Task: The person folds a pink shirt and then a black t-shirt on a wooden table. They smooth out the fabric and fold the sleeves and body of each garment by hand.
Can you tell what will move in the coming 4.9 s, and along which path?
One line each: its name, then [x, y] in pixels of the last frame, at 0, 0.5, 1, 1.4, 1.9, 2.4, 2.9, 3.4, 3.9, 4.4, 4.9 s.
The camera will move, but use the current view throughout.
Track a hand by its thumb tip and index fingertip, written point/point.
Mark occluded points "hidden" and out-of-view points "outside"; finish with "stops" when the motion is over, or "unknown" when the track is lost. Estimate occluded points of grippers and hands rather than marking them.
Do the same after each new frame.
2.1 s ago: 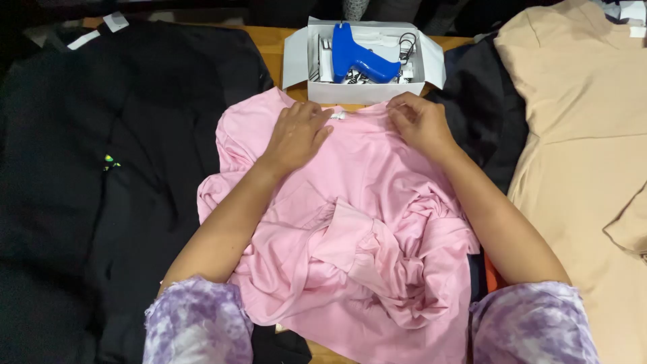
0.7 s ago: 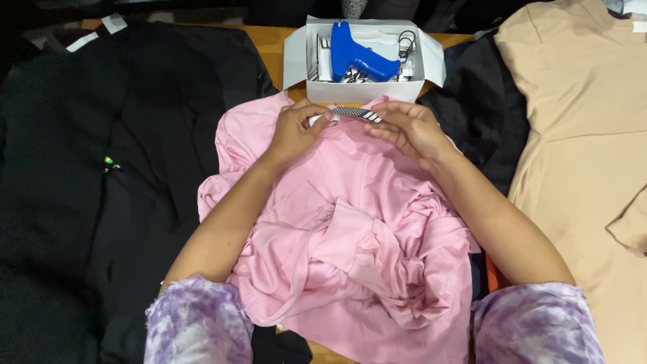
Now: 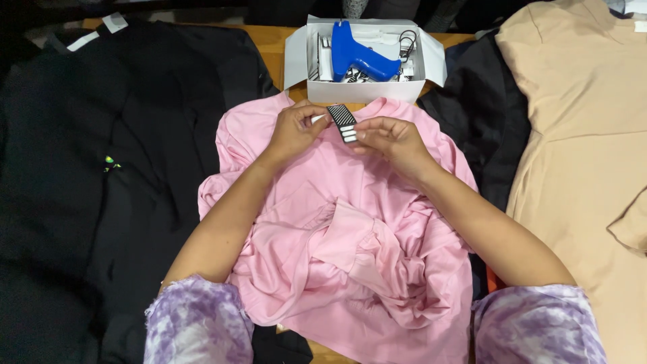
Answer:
pink long-sleeved shirt: [349, 222] [348, 222] [348, 223] [346, 223] [345, 216] [340, 196] [335, 202] [335, 217] [335, 214] [352, 228] [517, 193]
black-and-white striped tag: [344, 123] [354, 117] [341, 130] [352, 118] [350, 113] [373, 68] [362, 103] [362, 112] [362, 114] hidden hidden
left hand: [329, 118]/[332, 114] [334, 120]/[331, 113] [328, 119]/[329, 114] [325, 122]/[328, 106] [252, 118]/[229, 92] [223, 65]/[219, 67] [219, 134]/[212, 126] [256, 197]/[225, 179] [264, 192]/[255, 173] [287, 160]/[275, 113] [457, 69]/[446, 28]
right hand: [360, 135]/[356, 125] [372, 127]/[372, 110] [360, 149]/[360, 137] [375, 132]/[374, 115] [410, 113]/[412, 109] [451, 60]/[458, 62] [452, 118]/[452, 113] [408, 182]/[437, 162] [407, 180]/[426, 123] [424, 173]/[421, 115] outside

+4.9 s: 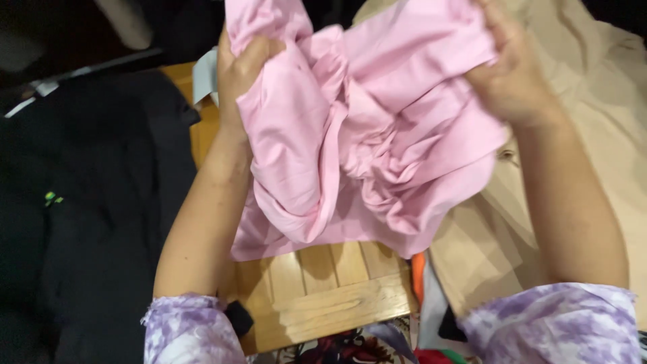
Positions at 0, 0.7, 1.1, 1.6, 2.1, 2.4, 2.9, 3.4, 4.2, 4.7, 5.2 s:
pink long-sleeved shirt: [359, 126] [461, 124] [450, 130] [449, 127] [451, 126] [441, 117] [449, 118] [470, 99] [464, 108] [461, 96] [454, 81]
left hand: [271, 45]/[262, 21] [352, 123]/[356, 97] [387, 47]/[384, 50] [350, 42]/[343, 38] [388, 12]/[386, 23] [349, 0]/[345, 9] [344, 40]/[352, 25] [459, 172]/[469, 142] [466, 180]/[467, 158] [396, 110]/[413, 96] [461, 153]/[462, 126]
right hand: [438, 59]/outside [571, 116]/[555, 84] [538, 46]/[554, 45] [554, 32]/[574, 42] [586, 32]/[605, 24] outside [511, 18]/outside [506, 148]/[507, 117] [496, 205]/[497, 176] [631, 100]/[621, 102] [563, 99]/[567, 72]

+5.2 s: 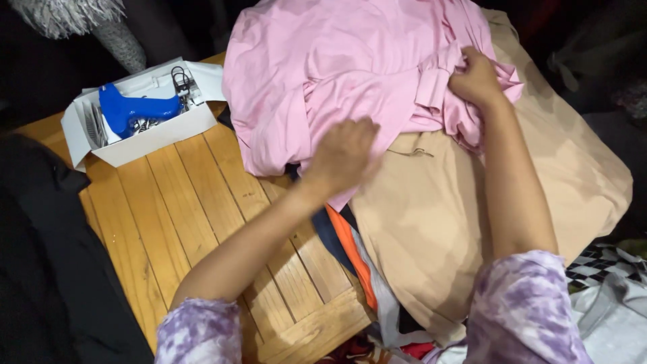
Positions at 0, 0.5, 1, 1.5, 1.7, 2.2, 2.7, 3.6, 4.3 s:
pink long-sleeved shirt: [359, 81] [356, 84] [353, 107] [354, 106] [355, 110] [395, 150] [445, 169] [416, 169] [413, 160]
left hand: [381, 153]/[376, 127] [362, 149]/[368, 145] [373, 241]/[384, 224] [372, 176]/[376, 168] [388, 184]/[385, 175] [456, 286]/[456, 240] [518, 340]/[523, 328] [414, 135]/[409, 125] [310, 56]/[307, 70]
right hand: [457, 78]/[455, 52] [466, 71]/[451, 34] [424, 42]/[402, 22] [468, 142]/[459, 111] [449, 138]/[455, 122] outside outside [456, 106]/[460, 94] [448, 77]/[457, 78]

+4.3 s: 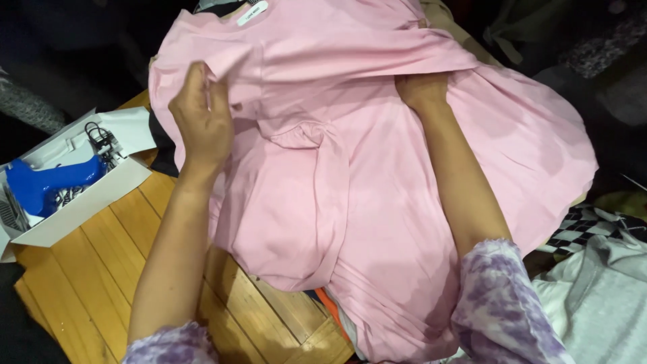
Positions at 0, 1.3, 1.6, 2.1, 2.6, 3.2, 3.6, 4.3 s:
pink long-sleeved shirt: [364, 162] [373, 161] [372, 160] [374, 154] [371, 150] [371, 144] [366, 145] [371, 154]
left hand: [214, 80]/[214, 96] [133, 97]/[145, 123] [205, 180]/[217, 175] [240, 148]/[232, 145] [225, 123]/[221, 127] [238, 84]/[228, 63] [231, 138]/[238, 125] [254, 193]/[236, 164]
right hand: [387, 61]/[398, 60] [521, 0]/outside [449, 110]/[427, 85] [423, 36]/[412, 37] [405, 33]/[387, 3] [387, 41]/[389, 6] [289, 137]/[287, 111] outside

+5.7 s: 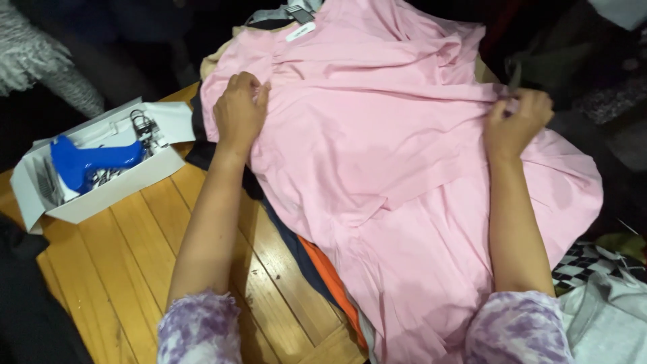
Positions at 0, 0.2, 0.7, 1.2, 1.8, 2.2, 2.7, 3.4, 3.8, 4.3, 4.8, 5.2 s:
pink long-sleeved shirt: [394, 162] [395, 162] [389, 148] [376, 122] [397, 155] stops
left hand: [266, 86]/[257, 87] [244, 78]/[222, 64] [245, 59]/[239, 56] [212, 14]/[211, 10] [265, 72]/[248, 54] [324, 115]/[313, 86] [392, 212]/[398, 184] [434, 354]/[453, 315] [359, 215]/[362, 192] [297, 127]/[280, 99] [267, 70]/[244, 49] [265, 83]/[239, 63]
right hand: [507, 104]/[512, 99] [415, 70]/[416, 59] [356, 9]/outside unknown

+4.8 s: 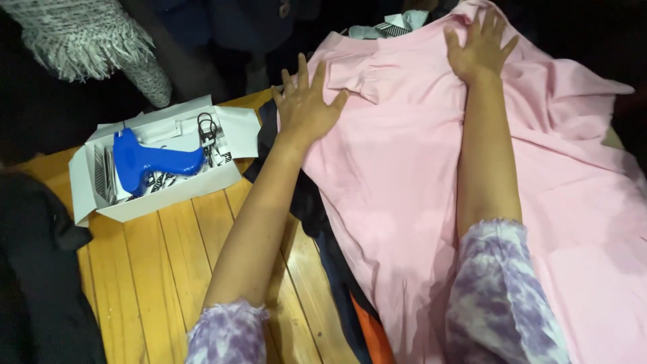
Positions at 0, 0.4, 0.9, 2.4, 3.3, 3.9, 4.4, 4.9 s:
plain black t-shirt: [40, 278] [40, 278] [40, 278] [122, 342] [148, 335] [134, 346] [165, 327] [208, 305]
left hand: [346, 90]/[323, 61] [340, 104]/[314, 74] [330, 166]/[319, 135] outside outside [15, 306]/outside outside [85, 285]/[70, 280]
right hand: [449, 27]/[478, 11] [446, 28]/[473, 11] [439, 107]/[457, 87] outside [13, 224]/[14, 205] [32, 257]/[40, 240] [217, 224]/[214, 209] [252, 231]/[253, 206]

